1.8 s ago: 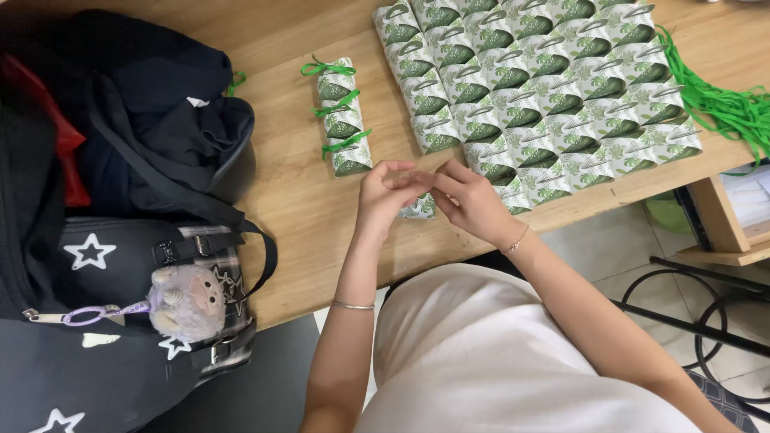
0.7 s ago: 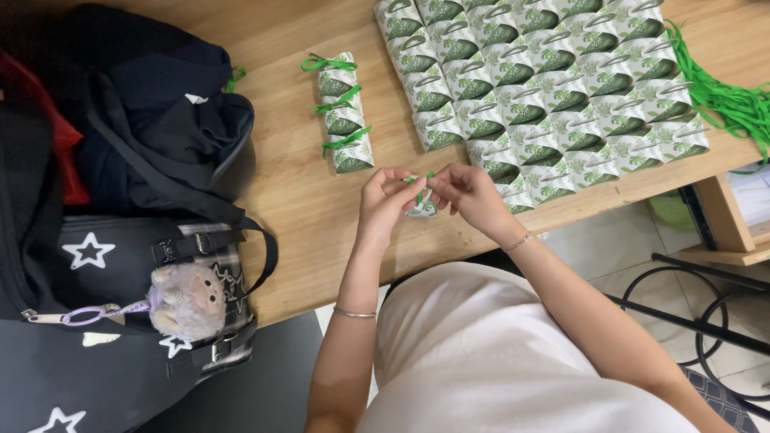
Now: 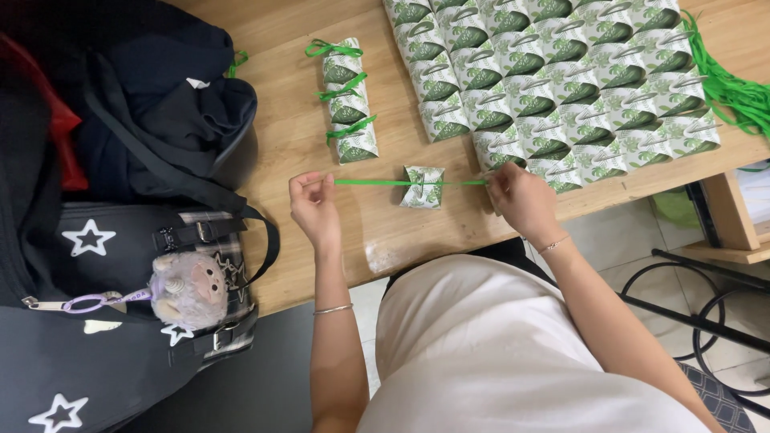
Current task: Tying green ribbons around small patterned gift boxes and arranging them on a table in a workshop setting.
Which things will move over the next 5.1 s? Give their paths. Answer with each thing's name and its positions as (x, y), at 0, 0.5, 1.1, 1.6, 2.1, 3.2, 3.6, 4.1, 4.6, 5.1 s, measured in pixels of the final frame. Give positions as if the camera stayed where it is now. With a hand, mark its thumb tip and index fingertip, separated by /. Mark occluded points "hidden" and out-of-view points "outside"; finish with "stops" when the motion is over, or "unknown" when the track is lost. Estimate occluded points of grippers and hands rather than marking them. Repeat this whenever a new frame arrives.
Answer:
green ribbon: (415, 183) (418, 179) (423, 179) (420, 189) (429, 181) (429, 185) (430, 185) (426, 177) (426, 193) (431, 194)
left hand: (329, 175)/(318, 177) (334, 191)/(330, 200) (415, 181)/(414, 172) (408, 198)/(404, 198) (410, 181)/(417, 181) (428, 186)/(424, 181) (430, 183)/(424, 180) (425, 178)/(416, 174) (427, 185)/(421, 183) (424, 186)/(429, 189)
right hand: (489, 181)/(498, 184) (507, 160)/(517, 168) (430, 187)/(431, 178) (439, 180)/(444, 189) (436, 164)/(431, 171) (434, 180)/(431, 175) (435, 186)/(434, 171) (431, 186)/(438, 174) (434, 185)/(436, 175) (442, 192)/(447, 192)

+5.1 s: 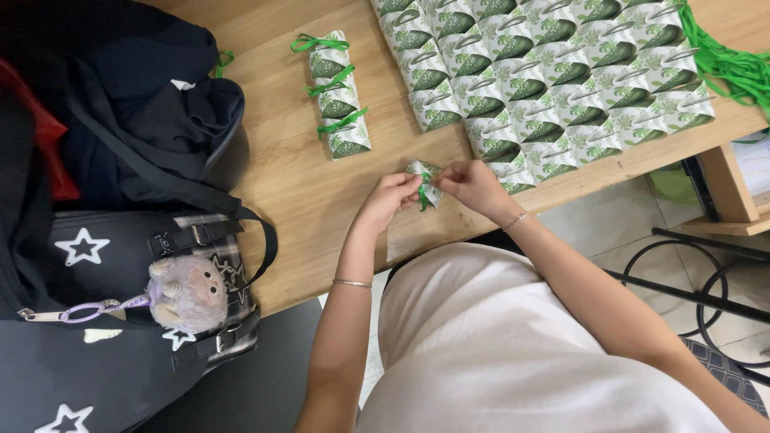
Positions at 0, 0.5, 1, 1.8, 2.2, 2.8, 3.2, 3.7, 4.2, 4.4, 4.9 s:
small green-and-white patterned gift box: (423, 184) (422, 183) (425, 177) (425, 176) (409, 174) (370, 166) (379, 137) (360, 145) stops
green ribbon: (425, 186) (426, 186) (426, 175) (425, 175) (408, 171) (369, 165) (379, 133) (353, 143) stops
small green-and-white patterned gift box: (436, 108) (436, 108) (436, 108) (436, 108) (436, 108) (436, 108) (436, 108) (436, 108) (427, 114) (421, 129) (418, 173)
left hand: (419, 179)/(423, 182) (420, 178)/(424, 181) (414, 171)/(405, 164) (423, 175)/(408, 152) (398, 177)/(400, 167) (385, 187)/(352, 137) (394, 153)/(357, 101) (471, 176)/(446, 137) (449, 102)/(447, 98) (442, 124)/(445, 119) (454, 164)/(449, 150)
right hand: (436, 184)/(442, 184) (427, 185)/(434, 182) (447, 178)/(453, 168) (460, 168)/(467, 165) (472, 177)/(470, 170) (481, 194)/(478, 186) (508, 196)/(506, 189) (681, 108)/(682, 101) (668, 102)/(665, 101) (704, 92)/(704, 90) (689, 56)/(697, 49)

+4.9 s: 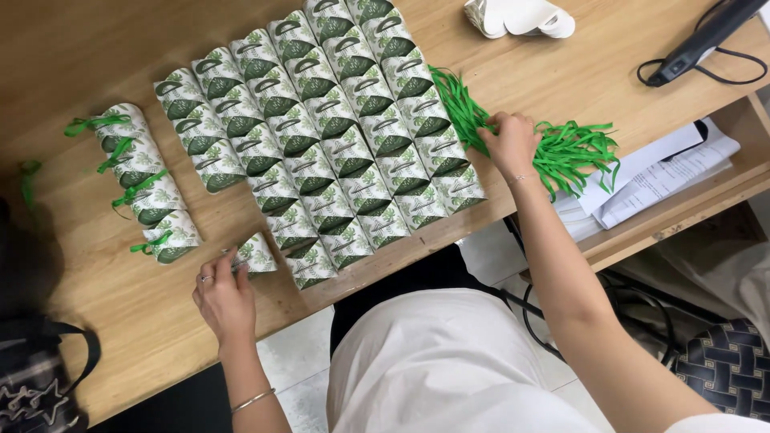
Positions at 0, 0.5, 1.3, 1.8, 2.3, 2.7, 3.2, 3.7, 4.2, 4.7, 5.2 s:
small green-and-white patterned gift box: (254, 255) (253, 252) (257, 265) (257, 265) (257, 265) (257, 265) (257, 261) (275, 259) (279, 256) (265, 268) (234, 287)
green ribbon: hidden hidden (511, 88) (330, 278) (259, 334) (223, 363) (288, 333) (276, 316) (274, 308) (229, 289) (174, 312)
left hand: (244, 267)/(236, 254) (289, 254)/(281, 240) (300, 266)/(298, 257) (332, 279)/(323, 251) (221, 333)/(227, 337) (200, 353)/(205, 345) (212, 289)/(201, 275) (232, 286)/(236, 273) (243, 281)/(238, 275) (167, 286)/(169, 284) (121, 298)/(132, 284)
right hand: (483, 131)/(491, 123) (486, 119)/(490, 120) (521, 71)/(524, 78) (338, 290)/(340, 288) (297, 331)/(298, 335) (197, 359)/(200, 337) (267, 284)/(271, 290) (247, 279)/(247, 281) (250, 284)/(249, 277) (253, 295)/(254, 284) (216, 306)/(196, 295)

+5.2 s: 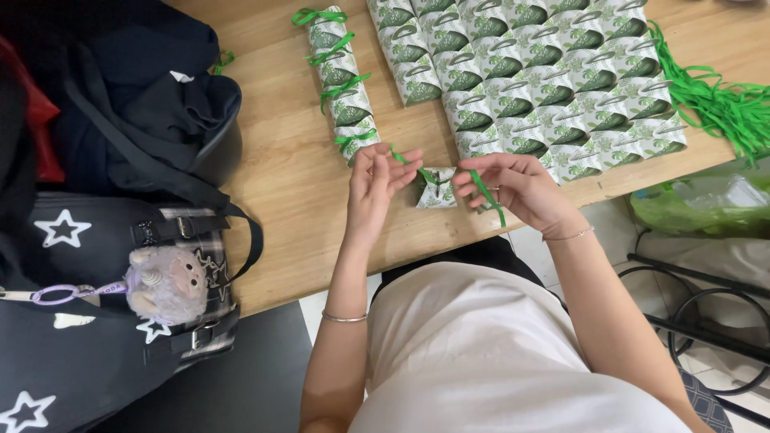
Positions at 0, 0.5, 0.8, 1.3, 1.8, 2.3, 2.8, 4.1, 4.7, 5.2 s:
small green-and-white patterned gift box: (436, 188) (440, 193) (443, 194) (443, 198) (444, 198) (445, 192) (443, 189) (423, 197) (418, 205) (417, 211)
green ribbon: (436, 179) (444, 174) (452, 151) (445, 169) (441, 182) (446, 173) (440, 172) (421, 196) stops
left hand: (385, 158)/(390, 150) (422, 157)/(423, 150) (445, 160)/(446, 156) (446, 163)/(436, 151) (449, 179)/(439, 163) (435, 154)/(419, 154) (374, 150)/(360, 149) (420, 206)/(412, 179) (411, 216)/(398, 219) (411, 190)/(416, 189)
right hand: (491, 174)/(465, 164) (478, 167)/(465, 155) (469, 154)/(459, 165) (455, 177)/(468, 166) (458, 184)/(452, 171) (488, 162)/(492, 160) (515, 176)/(516, 178) (437, 206)/(445, 181) (440, 205)/(447, 215) (438, 183)/(429, 186)

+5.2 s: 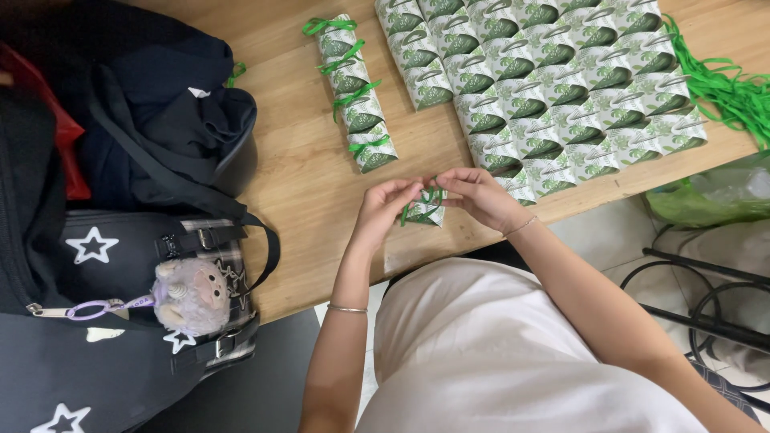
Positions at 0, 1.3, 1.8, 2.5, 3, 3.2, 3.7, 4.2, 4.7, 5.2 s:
small green-and-white patterned gift box: (425, 209) (425, 215) (426, 211) (425, 204) (421, 203) (423, 204) (420, 201) (375, 195) (388, 196) (388, 196)
green ribbon: (426, 200) (423, 206) (423, 212) (427, 207) (422, 201) (422, 201) (417, 202) (368, 198) (376, 199) (376, 199)
small green-and-white patterned gift box: (428, 87) (428, 87) (428, 87) (428, 87) (428, 87) (428, 87) (428, 87) (428, 87) (428, 87) (445, 103)
left hand: (417, 189)/(422, 188) (426, 196)/(421, 192) (424, 195)/(417, 190) (420, 195)/(424, 199) (395, 195)/(392, 195) (399, 196)/(392, 201) (418, 217)/(391, 181) (380, 210)/(348, 183) (438, 147)/(427, 117) (443, 107)/(437, 106)
right hand: (444, 181)/(435, 184) (432, 201)/(427, 178) (430, 198)/(426, 192) (429, 203)/(433, 198) (452, 204)/(455, 204) (452, 199)/(461, 201) (456, 185)/(456, 188) (397, 189)/(392, 183) (501, 214)/(494, 212) (604, 205)/(594, 201)

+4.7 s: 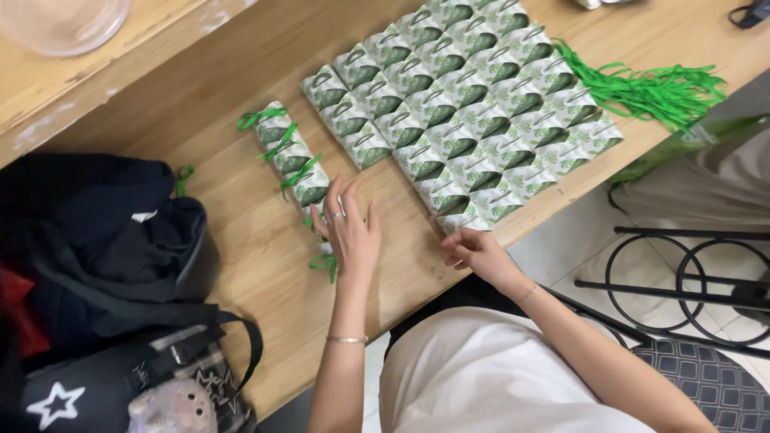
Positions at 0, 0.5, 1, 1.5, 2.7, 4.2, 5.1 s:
small green-and-white patterned gift box: (366, 147) (373, 159) (396, 233) (404, 239) (404, 239) (404, 239) (403, 246)
green ribbon: hidden hidden hidden (630, 77) outside (462, 287) (444, 286)
left hand: (372, 205)/(352, 182) (371, 164)/(365, 163) (388, 244)/(384, 238) (535, 180)/(520, 174) (718, 157)/(705, 154) (452, 294)/(444, 287) (406, 265)/(395, 242)
right hand: (453, 248)/(446, 247) (542, 217)/(533, 215) (627, 111)/(625, 108) (631, 83)/(634, 84) outside (449, 304)/(435, 279) (457, 263)/(451, 264)

